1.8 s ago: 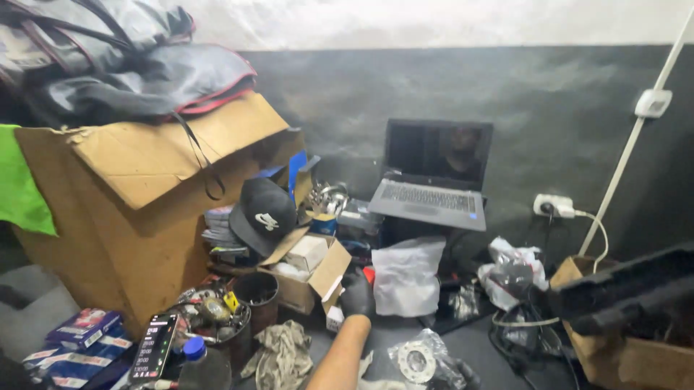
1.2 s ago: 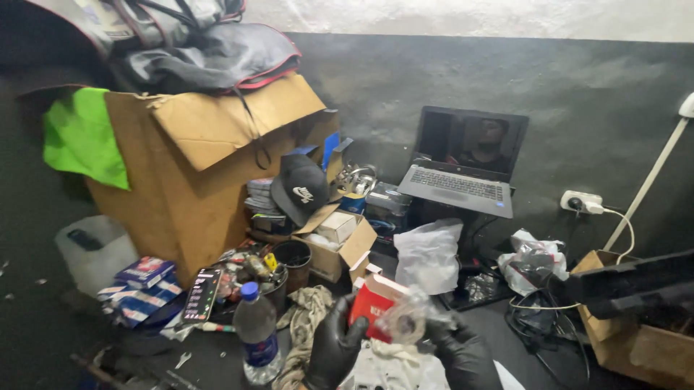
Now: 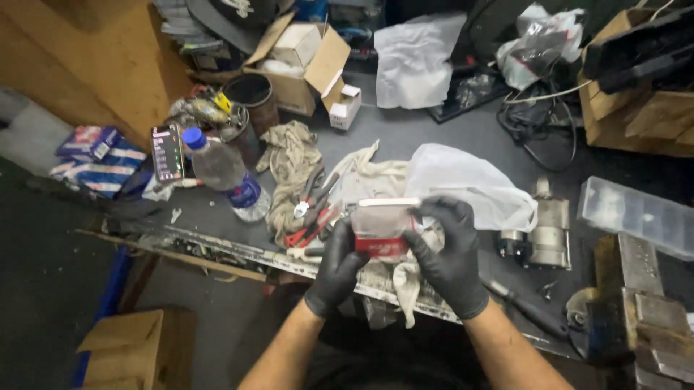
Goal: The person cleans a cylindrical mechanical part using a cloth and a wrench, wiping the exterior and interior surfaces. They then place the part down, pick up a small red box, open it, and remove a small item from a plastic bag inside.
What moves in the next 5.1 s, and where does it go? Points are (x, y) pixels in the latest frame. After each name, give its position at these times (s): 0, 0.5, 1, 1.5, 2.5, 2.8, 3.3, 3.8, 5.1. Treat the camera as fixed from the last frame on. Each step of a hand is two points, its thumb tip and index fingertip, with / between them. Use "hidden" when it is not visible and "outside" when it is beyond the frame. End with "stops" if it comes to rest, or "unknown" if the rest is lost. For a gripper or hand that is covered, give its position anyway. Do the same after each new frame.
small red box: (383, 230) (388, 228) (400, 247) (399, 258) (398, 243) (483, 205) (471, 193) (449, 178) (452, 178)
white plastic carrier bag: (468, 190) (468, 190) (468, 190) (468, 190) (468, 190) (484, 175) (486, 183) (457, 184) (449, 194)
left hand: (364, 251)/(366, 216) (378, 226)/(377, 214) (390, 243)/(392, 230) (395, 254)/(390, 234) (388, 254)/(391, 228) (463, 211)/(484, 195) (460, 191)/(452, 181) (436, 221)/(431, 188) (327, 212)/(295, 206)
right hand: (401, 230)/(411, 216) (399, 238)/(414, 219) (402, 224)/(397, 215) (409, 246)/(400, 240) (491, 220)/(535, 210) (521, 208)/(528, 208) (529, 205)/(539, 200) (533, 198)/(560, 187) (423, 216)/(431, 198)

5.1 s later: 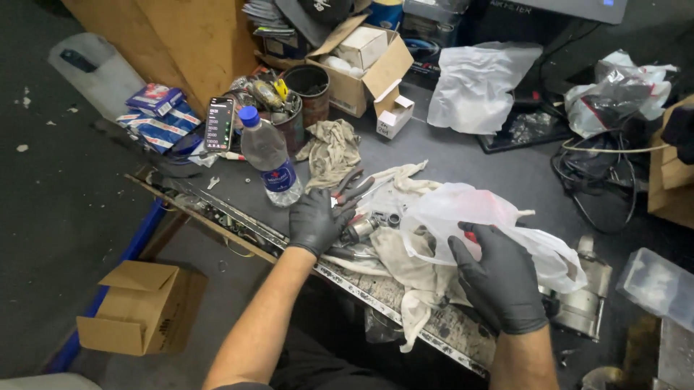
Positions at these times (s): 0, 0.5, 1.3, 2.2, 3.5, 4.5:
small white open carton: (394, 115) (394, 115) (394, 115) (394, 115) (388, 140) (389, 141)
cylindrical metal drive gear: (361, 229) (361, 229) (353, 221) (374, 205) (396, 198) (396, 198)
left hand: (354, 215)/(324, 203) (330, 203)/(316, 206) (356, 234)/(346, 211) (388, 220)/(380, 194) (380, 163)/(377, 161) (388, 155)/(387, 156)
right hand: (450, 241)/(462, 225) (414, 242)/(408, 230) (432, 226)/(432, 209) (399, 212)/(406, 195) (409, 214)/(422, 234) (406, 213)/(417, 236)

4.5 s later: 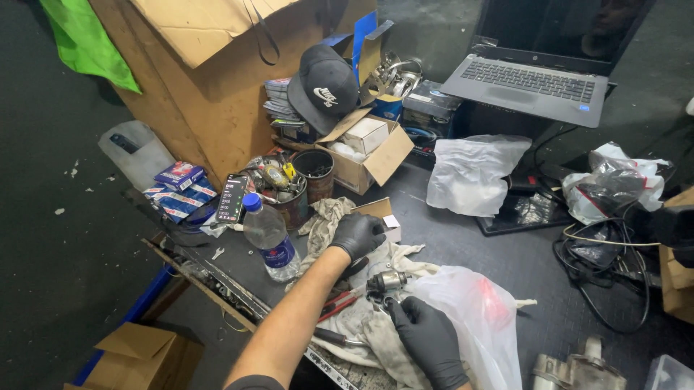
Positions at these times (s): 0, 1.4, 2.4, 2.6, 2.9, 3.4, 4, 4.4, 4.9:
small white open carton: (382, 223) (384, 228) (358, 234) stops
small clear plastic pouch: hidden hidden (295, 298) (295, 302) (306, 312) (310, 291) (302, 290) (311, 296) (302, 292)
left hand: (382, 236)/(382, 237) (372, 227)/(369, 226) (280, 295)/(286, 298) (280, 292)/(290, 286) (309, 307)/(303, 288) (289, 298)/(289, 289) (278, 292)/(278, 284) (287, 292)/(292, 287) (278, 290)/(280, 288)
right hand: (391, 301)/(403, 326) (389, 281)/(403, 254) (303, 324)/(316, 328) (307, 319)/(319, 308) (312, 302)/(324, 302) (332, 297)/(330, 294) (383, 263)/(386, 263) (384, 291)/(383, 262) (364, 295)/(377, 272)

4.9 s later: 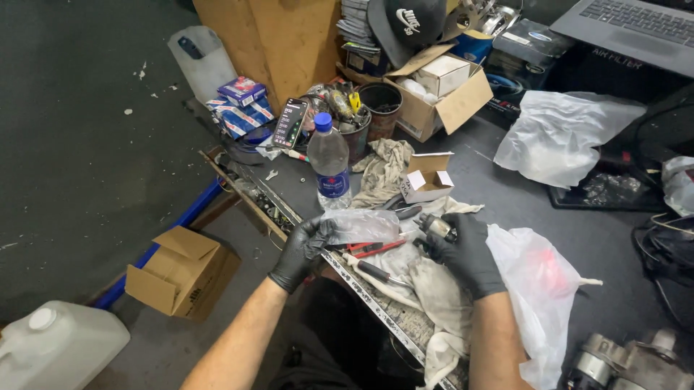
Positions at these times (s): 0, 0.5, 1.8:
small clear plastic pouch: (360, 226) (356, 229) (379, 257)
cylindrical metal drive gear: (438, 227) (416, 231) (402, 252)
left hand: (338, 220)/(339, 218) (331, 222)/(337, 223) (384, 265)/(396, 232)
right hand: (420, 242)/(437, 223) (410, 242)/(413, 222) (395, 262)/(400, 249)

